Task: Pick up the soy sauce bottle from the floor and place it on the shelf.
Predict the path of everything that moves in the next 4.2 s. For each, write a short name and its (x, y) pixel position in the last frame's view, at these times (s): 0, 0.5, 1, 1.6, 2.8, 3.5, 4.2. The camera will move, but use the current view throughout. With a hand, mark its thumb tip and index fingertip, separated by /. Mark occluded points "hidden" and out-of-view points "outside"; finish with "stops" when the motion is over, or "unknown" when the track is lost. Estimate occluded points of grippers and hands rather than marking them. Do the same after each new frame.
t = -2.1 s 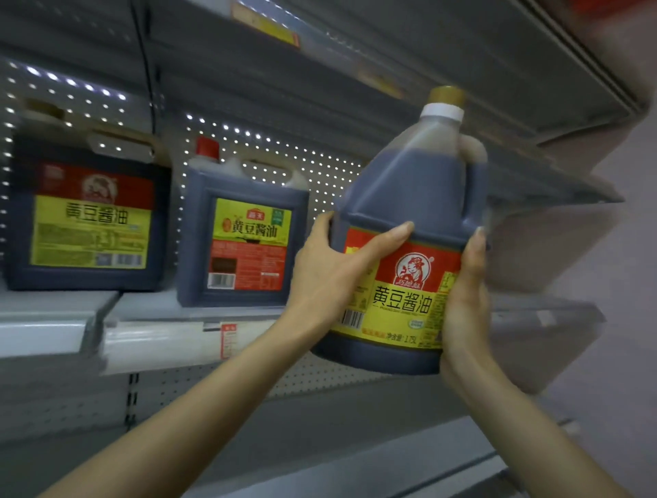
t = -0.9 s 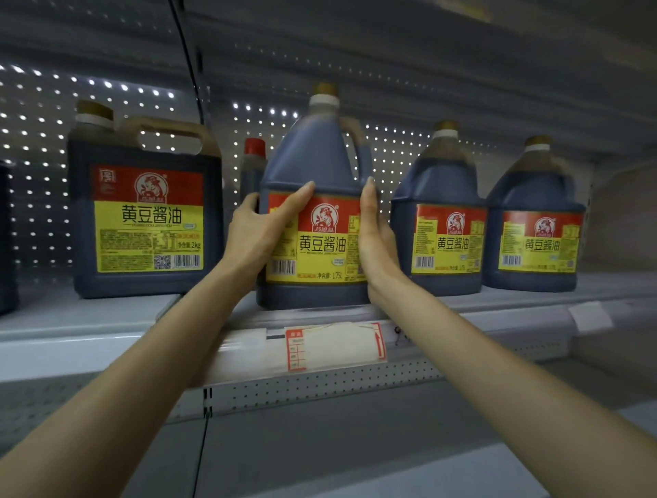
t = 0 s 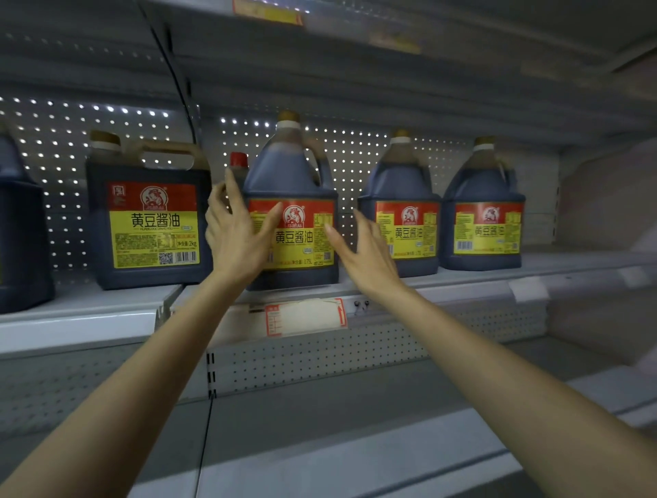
left hand: (280, 200)/(226, 165) (335, 237)/(304, 178) (542, 281)/(499, 220) outside outside outside outside
right hand: (325, 226)/(355, 204) (444, 261)/(466, 217) outside outside outside outside outside

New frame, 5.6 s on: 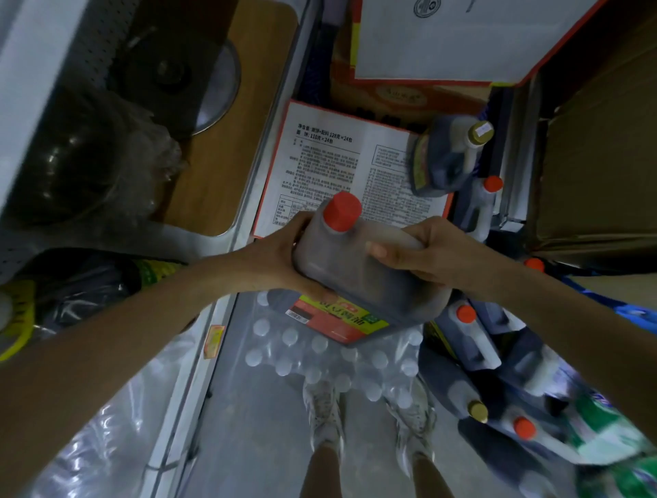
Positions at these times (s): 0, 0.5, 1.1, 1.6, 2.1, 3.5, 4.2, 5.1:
red-capped rectangular soy sauce jug: (364, 277) (359, 317) (350, 317) (365, 269) hidden hidden hidden hidden
left hand: (334, 305)/(338, 224) (343, 309)/(338, 275) (335, 280)/(342, 288) (349, 215)/(344, 226) unknown
right hand: (375, 251)/(403, 274) (430, 168)/(381, 237) (376, 296)/(373, 280) (433, 209)/(406, 208) unknown

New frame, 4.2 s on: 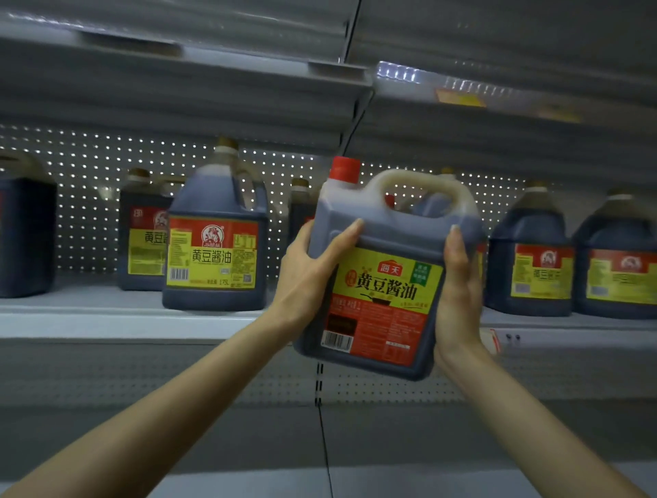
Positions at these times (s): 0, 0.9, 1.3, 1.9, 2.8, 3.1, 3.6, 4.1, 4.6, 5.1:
red-capped rectangular soy sauce jug: (385, 272) (351, 245) (346, 249) (344, 249) (344, 249) hidden hidden hidden hidden hidden
left hand: (362, 234)/(346, 229) (331, 219)/(319, 206) (322, 223)/(301, 206) (343, 279)/(327, 239) (632, 395)/(586, 348) outside outside outside outside outside
right hand: (445, 233)/(433, 221) (387, 209)/(380, 207) (359, 233)/(379, 217) (377, 259)/(394, 244) outside outside outside outside outside outside

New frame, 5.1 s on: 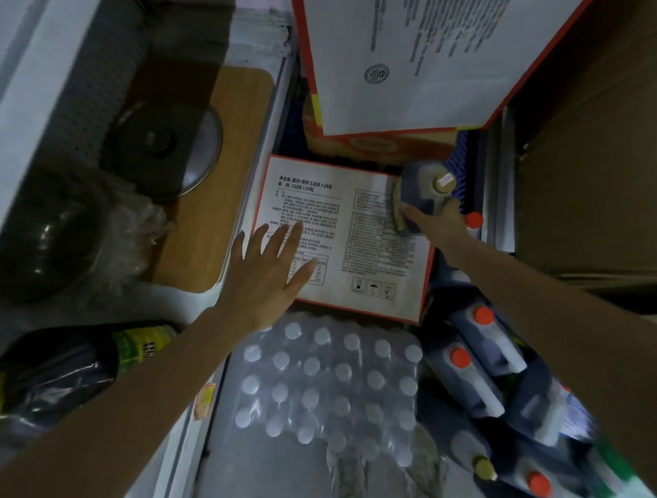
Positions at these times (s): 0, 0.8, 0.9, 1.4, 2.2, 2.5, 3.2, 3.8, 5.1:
gold-capped soy sauce jug: (423, 195) (420, 263) (421, 263) (398, 310) (355, 417) (383, 441) (417, 392) hidden hidden
left hand: (316, 261)/(295, 237) (325, 294)/(302, 274) (328, 301)/(306, 272) (301, 338)/(284, 275) (336, 479)/(325, 357) (366, 477)/(350, 388) (408, 398)/(376, 353) unknown
right hand: (406, 205)/(439, 198) (410, 287)/(417, 281) (410, 286)/(417, 283) (380, 294)/(383, 289) (351, 370)/(383, 391) (387, 328)/(403, 344) (446, 389)/(443, 344) unknown

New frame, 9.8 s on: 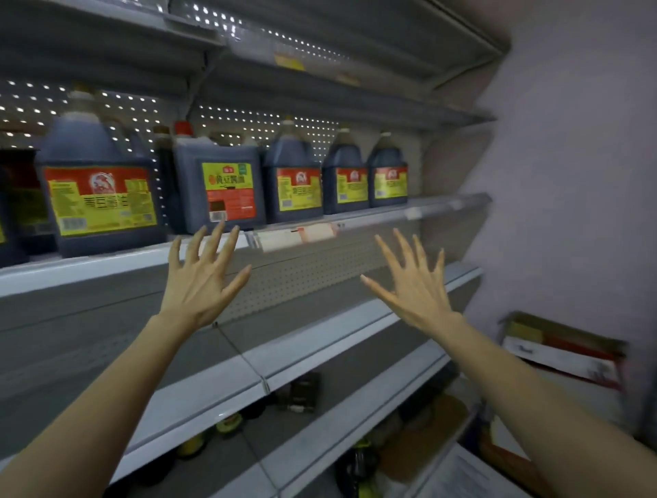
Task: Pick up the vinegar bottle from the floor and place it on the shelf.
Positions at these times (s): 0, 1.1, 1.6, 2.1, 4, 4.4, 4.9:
green-labelled vinegar jug: hidden outside outside outside outside (603, 449) (566, 338)
left hand: (249, 267)/(233, 230) outside/(568, 454) outside outside outside outside/(577, 478) (584, 389)/(536, 364)
right hand: (365, 279)/(378, 232) outside outside outside outside (600, 401)/(635, 425) (560, 243)/(565, 279)

